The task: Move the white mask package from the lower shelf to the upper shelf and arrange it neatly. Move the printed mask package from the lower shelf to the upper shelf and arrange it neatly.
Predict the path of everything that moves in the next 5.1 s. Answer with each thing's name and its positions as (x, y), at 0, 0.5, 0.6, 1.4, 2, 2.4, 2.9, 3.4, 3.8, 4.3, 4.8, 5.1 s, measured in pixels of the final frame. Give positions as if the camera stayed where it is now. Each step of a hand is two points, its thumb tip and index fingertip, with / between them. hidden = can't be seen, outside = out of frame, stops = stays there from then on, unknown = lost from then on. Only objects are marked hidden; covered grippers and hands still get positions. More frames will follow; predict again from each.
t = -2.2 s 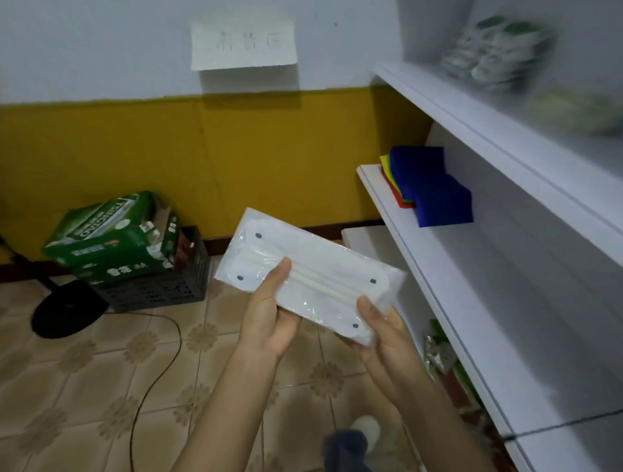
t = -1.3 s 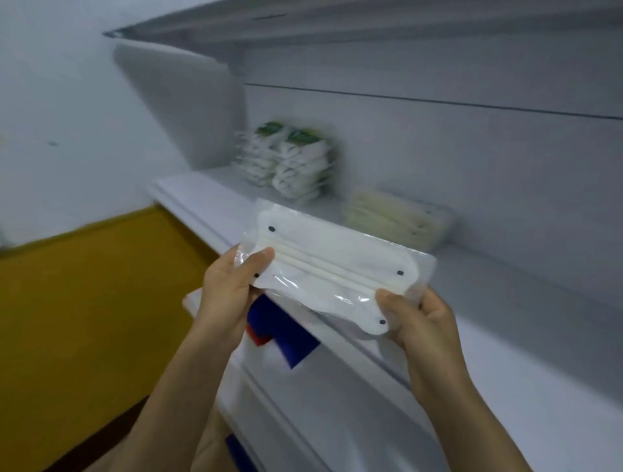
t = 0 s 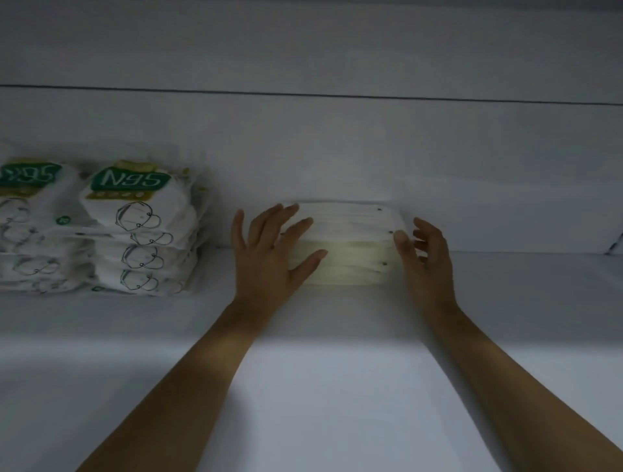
white mask package: (343, 222) (334, 221) (340, 220) (330, 218) stops
left hand: (319, 244)/(307, 223) (305, 240)/(305, 232) (306, 241)/(308, 226) outside outside outside outside outside outside outside outside outside
right hand: (394, 233)/(412, 219) (364, 253)/(395, 217) (364, 250)/(402, 214) outside outside outside outside outside outside outside outside outside

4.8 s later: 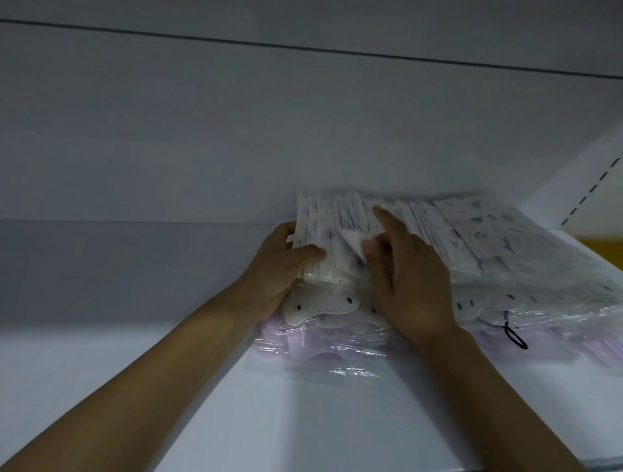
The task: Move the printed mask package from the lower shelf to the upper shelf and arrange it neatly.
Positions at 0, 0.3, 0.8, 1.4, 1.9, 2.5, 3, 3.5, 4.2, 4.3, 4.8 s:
bunch of printed mask packages: (319, 236) (320, 233) (325, 235) (201, 236) (92, 266) (110, 253) (90, 273) outside outside outside outside
left hand: (324, 254)/(316, 230) (335, 250)/(321, 227) (332, 250)/(319, 222) (116, 239)/(153, 193) outside outside outside outside outside outside outside
right hand: (370, 241)/(374, 211) (349, 257)/(357, 224) (379, 242)/(370, 221) (172, 224)/(210, 159) (21, 287)/(60, 253) (106, 267)/(100, 283) (87, 287)/(57, 285) outside outside outside outside

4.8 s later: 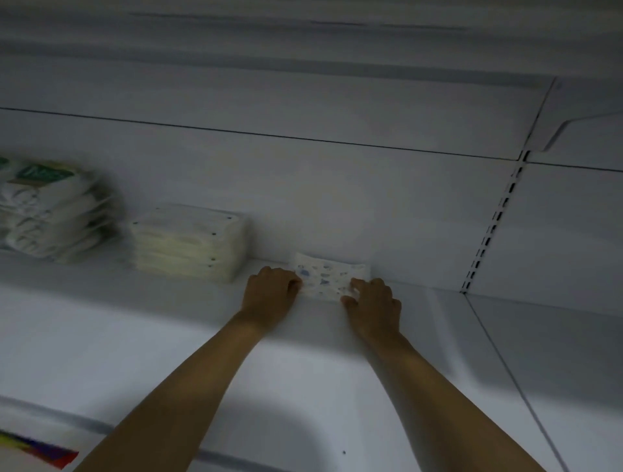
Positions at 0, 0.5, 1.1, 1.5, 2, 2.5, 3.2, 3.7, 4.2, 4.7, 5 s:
left hand: (295, 278)/(298, 282) (310, 286)/(292, 265) (309, 288)/(294, 262) (395, 331)/(384, 286) outside outside outside outside outside outside outside
right hand: (347, 289)/(354, 275) (329, 294)/(352, 271) (331, 291)/(357, 272) (429, 338)/(445, 305) outside outside outside outside outside outside outside

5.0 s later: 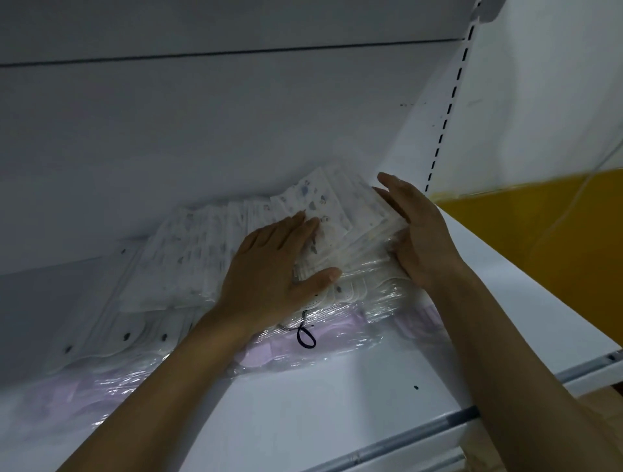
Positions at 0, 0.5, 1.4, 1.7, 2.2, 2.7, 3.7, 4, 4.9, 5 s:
bunch of printed mask packages: (346, 214) (339, 221) (302, 223) (270, 208) (130, 219) outside outside outside hidden hidden
left hand: (336, 268)/(315, 216) (329, 261)/(331, 224) (317, 237)/(313, 214) (279, 209)/(280, 187) (143, 221)/(151, 188) outside outside outside unknown
right hand: (385, 180)/(371, 181) (360, 213)/(362, 184) (339, 245)/(338, 189) (362, 208)/(344, 201) (210, 238)/(229, 203) outside outside outside unknown

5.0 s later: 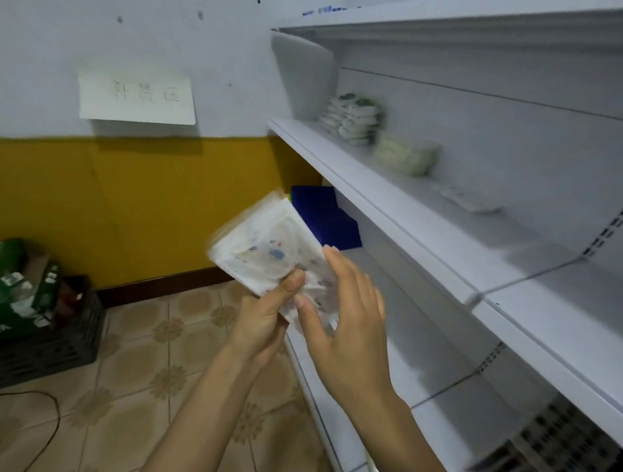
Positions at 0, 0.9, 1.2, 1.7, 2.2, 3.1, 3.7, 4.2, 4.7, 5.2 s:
bunch of printed mask packages: (280, 258) (333, 153) (409, 164) (467, 182) (468, 191) stops
left hand: (309, 270)/(305, 251) (334, 141)/(339, 142) (381, 155)/(380, 149) (439, 178)/(447, 170) (443, 193)/(453, 178) (448, 181)/(453, 170) (472, 202)/(499, 187) outside unknown
right hand: (301, 292)/(324, 245) (358, 168)/(361, 160) (428, 171)/(432, 163) (483, 187)/(491, 187) (445, 192)/(502, 197) (462, 196)/(499, 201) (481, 221)/(503, 224) outside unknown

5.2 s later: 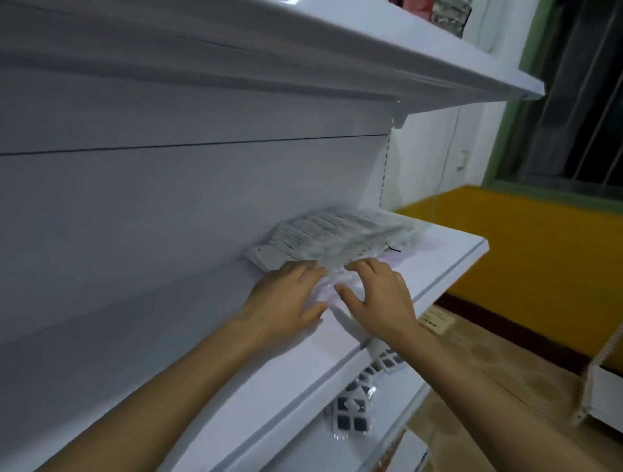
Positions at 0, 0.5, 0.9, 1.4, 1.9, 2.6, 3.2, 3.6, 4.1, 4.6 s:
bunch of printed mask packages: hidden hidden (371, 214) (372, 213) (377, 208) (287, 294) hidden hidden hidden hidden
left hand: (327, 300)/(327, 265) (369, 223)/(358, 206) (367, 232)/(357, 230) (361, 233)/(359, 220) (374, 218)/(359, 222) (305, 295)/(265, 282) unknown
right hand: (338, 285)/(348, 270) (379, 201)/(375, 200) (382, 237)/(361, 221) (376, 222)/(375, 223) (387, 200)/(384, 208) (300, 300)/(284, 279) unknown

